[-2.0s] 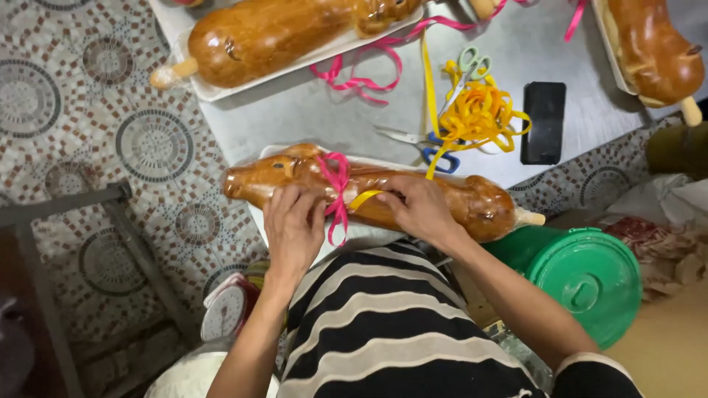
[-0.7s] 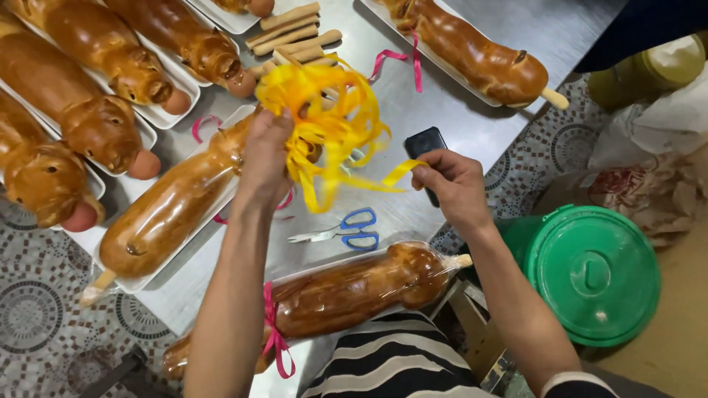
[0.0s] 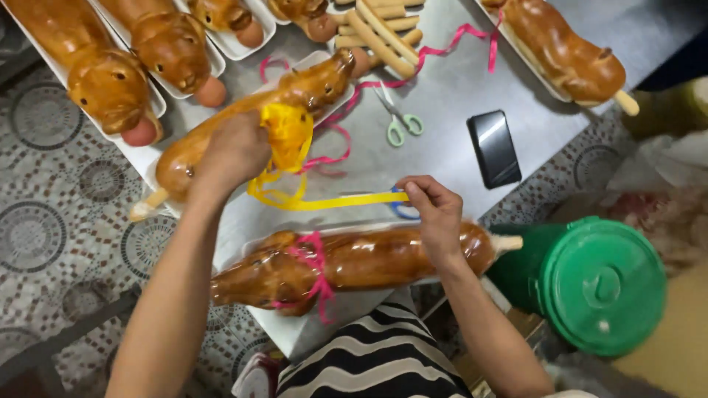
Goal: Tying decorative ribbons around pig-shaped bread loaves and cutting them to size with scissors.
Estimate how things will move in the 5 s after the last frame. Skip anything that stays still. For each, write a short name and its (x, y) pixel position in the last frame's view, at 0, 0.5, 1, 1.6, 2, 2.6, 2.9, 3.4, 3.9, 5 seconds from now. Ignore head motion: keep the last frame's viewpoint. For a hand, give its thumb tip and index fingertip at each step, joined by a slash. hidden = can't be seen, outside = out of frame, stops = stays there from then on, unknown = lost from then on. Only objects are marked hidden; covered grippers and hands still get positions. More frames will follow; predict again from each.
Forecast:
yellow ribbon bundle: (285, 144) (263, 185) (256, 198) (239, 215) (247, 222) (262, 211) (261, 208) (266, 208) (270, 208) (275, 204)
left hand: (265, 133)/(261, 135) (244, 164)/(251, 164) (230, 189)/(235, 181) (276, 279)/(291, 265) (285, 289)/(292, 283) (292, 277)/(284, 276) (298, 273)/(290, 274) (305, 276)/(296, 275) (306, 274)/(298, 276) (299, 279)/(296, 281)
right hand: (406, 185)/(400, 185) (319, 220)/(332, 214) (324, 219)/(323, 217) (290, 279)/(289, 271) (297, 286)/(299, 274) (313, 275)/(322, 280) (313, 279)/(319, 282) (317, 280)/(322, 282) (331, 275)/(327, 273) (352, 275)/(352, 272)

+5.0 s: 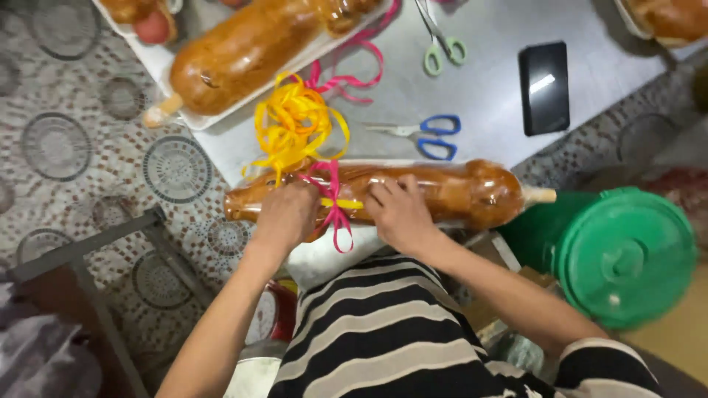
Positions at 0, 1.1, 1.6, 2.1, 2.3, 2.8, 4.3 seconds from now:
yellow ribbon bundle: (295, 122) (298, 134) (298, 134) (304, 134) (301, 135) (302, 136) (294, 132)
blue-handled scissors: (423, 134) (423, 134) (423, 134) (423, 134) (423, 134) (423, 134) (352, 284)
left hand: (315, 205)/(311, 207) (334, 204)/(333, 202) (325, 206)/(325, 197) (332, 202)/(340, 208) (334, 205)/(337, 204) (309, 222)/(310, 216) (288, 217)/(285, 220)
right hand: (370, 206)/(370, 204) (319, 197)/(315, 201) (322, 194)/(320, 196) (343, 221)/(342, 202) (343, 205)/(341, 203) (365, 189)/(373, 198) (348, 299)/(351, 285)

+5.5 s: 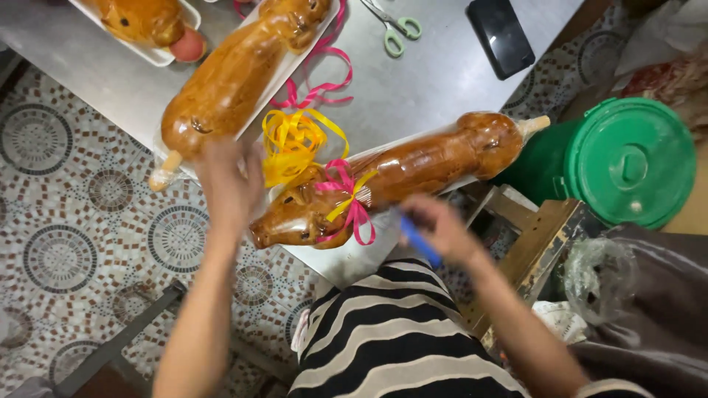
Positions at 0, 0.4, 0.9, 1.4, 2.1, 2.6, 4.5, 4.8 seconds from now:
wrapped pig loaf with pink bow: (387, 177) (387, 177) (387, 177) (413, 195) (419, 31) outside outside outside
blue-handled scissors: (414, 235) (425, 77) (422, 72) stops
left hand: (257, 148)/(251, 158) (318, 261)/(322, 250) (410, 207)/(395, 205) (430, 214)/(398, 211) (420, 19)/(368, 16) outside outside (245, 93)/(193, 66)
right hand: (397, 236)/(394, 213) (439, 84)/(444, 77) (404, 144)/(392, 121) (415, 192)/(406, 157) outside outside outside (367, 0)/outside

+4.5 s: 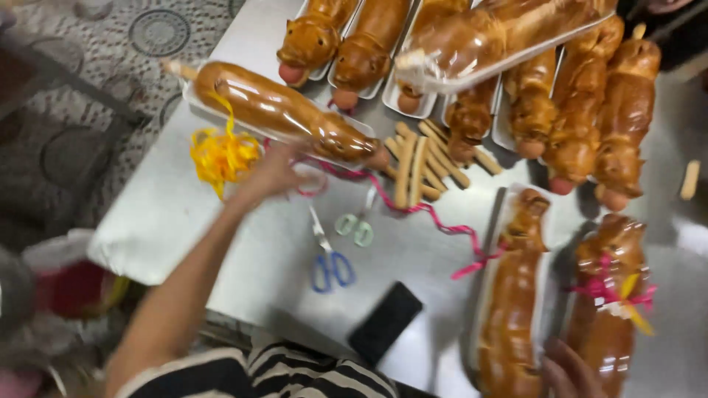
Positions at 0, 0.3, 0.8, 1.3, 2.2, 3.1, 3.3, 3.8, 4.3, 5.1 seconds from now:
wrapped pig loaf with pink bow: (606, 321) (590, 340) (590, 340) (590, 340) (590, 340) (590, 340) (590, 340) (590, 340) (590, 340) hidden
small wrapped pig loaf with egg: (288, 114) (287, 116) (282, 114) (263, 115) (192, 250) stops
long pink ribbon: (382, 190) (382, 190) (382, 190) (382, 190) (382, 190) (327, 166) (305, 266) (318, 281) (295, 201) (294, 195)
left hand: (329, 182)/(324, 148) (253, 115)/(265, 75) (254, 105)/(278, 90) (228, 110)/(260, 84) (142, 246)/(204, 221) (279, 239)/(284, 240) (289, 251)/(296, 253) (306, 251)/(311, 254) (306, 250)/(309, 251) (302, 247)/(303, 249)
right hand: (499, 392)/(508, 361) (333, 183)/(351, 154) (279, 126)/(288, 145) (283, 129)/(272, 139) (183, 273)/(195, 265) (288, 240)/(287, 238) (325, 280)/(327, 279) (327, 320)/(326, 317) (278, 343)/(279, 342) (261, 359)/(262, 357)

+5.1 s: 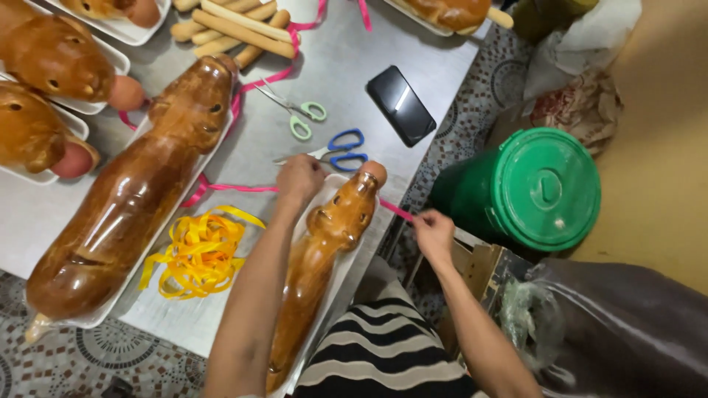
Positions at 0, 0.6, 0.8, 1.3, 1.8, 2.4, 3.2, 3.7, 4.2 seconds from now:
long pink ribbon: (252, 189) (248, 185) (246, 185) (247, 183) (301, 182) (295, 181) (241, 181) (240, 182) (247, 180)
left hand: (320, 172)/(321, 172) (313, 169)/(314, 169) (308, 170)/(307, 169) (316, 174)/(314, 175) (286, 182)/(281, 180) (276, 180)/(271, 180) (306, 173)/(306, 174) (312, 178)/(306, 175) (316, 176)/(311, 167)
right hand: (416, 220)/(414, 220) (424, 216)/(422, 213) (413, 229)/(410, 225) (418, 237)/(416, 236) (397, 219)/(398, 218) (402, 209)/(402, 209) (423, 237)/(421, 235) (419, 248)/(416, 245) (388, 213)/(396, 213)

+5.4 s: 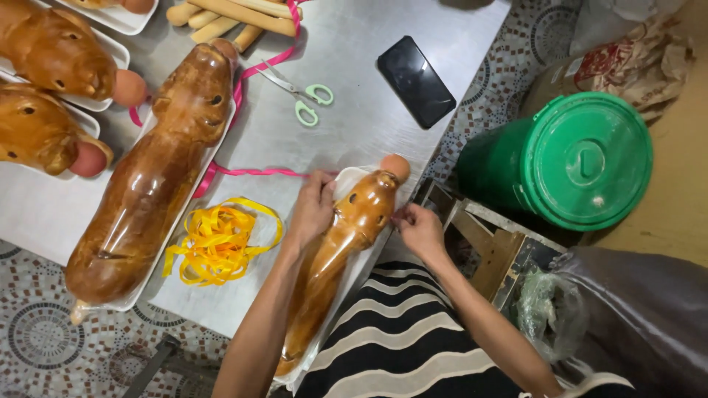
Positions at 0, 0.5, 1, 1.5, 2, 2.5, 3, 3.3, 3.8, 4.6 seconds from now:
long pink ribbon: (265, 171) (261, 181) (253, 179) (302, 214) (305, 200) (276, 193) (244, 185) (244, 185) (240, 151) (301, 154)
large wrapped pig loaf: (153, 177) (153, 177) (153, 177) (153, 177) (153, 177) (153, 177) (155, 173) (156, 173) (141, 159) (146, 172)
left hand: (332, 179)/(335, 181) (343, 176)/(347, 172) (315, 213)/(314, 214) (291, 213)/(286, 218) (290, 198)/(289, 199) (235, 204)/(244, 191) (194, 204)/(150, 145) (183, 194)/(126, 132) (164, 189)/(106, 122) (256, 153)/(266, 113)
right hand: (395, 221)/(395, 219) (392, 248)/(393, 246) (383, 252)/(387, 251) (420, 278)/(421, 277) (454, 265)/(452, 266) (450, 263)/(448, 266) (398, 240)/(399, 222) (264, 180)/(256, 158) (275, 176)/(267, 172) (362, 224)/(359, 218)

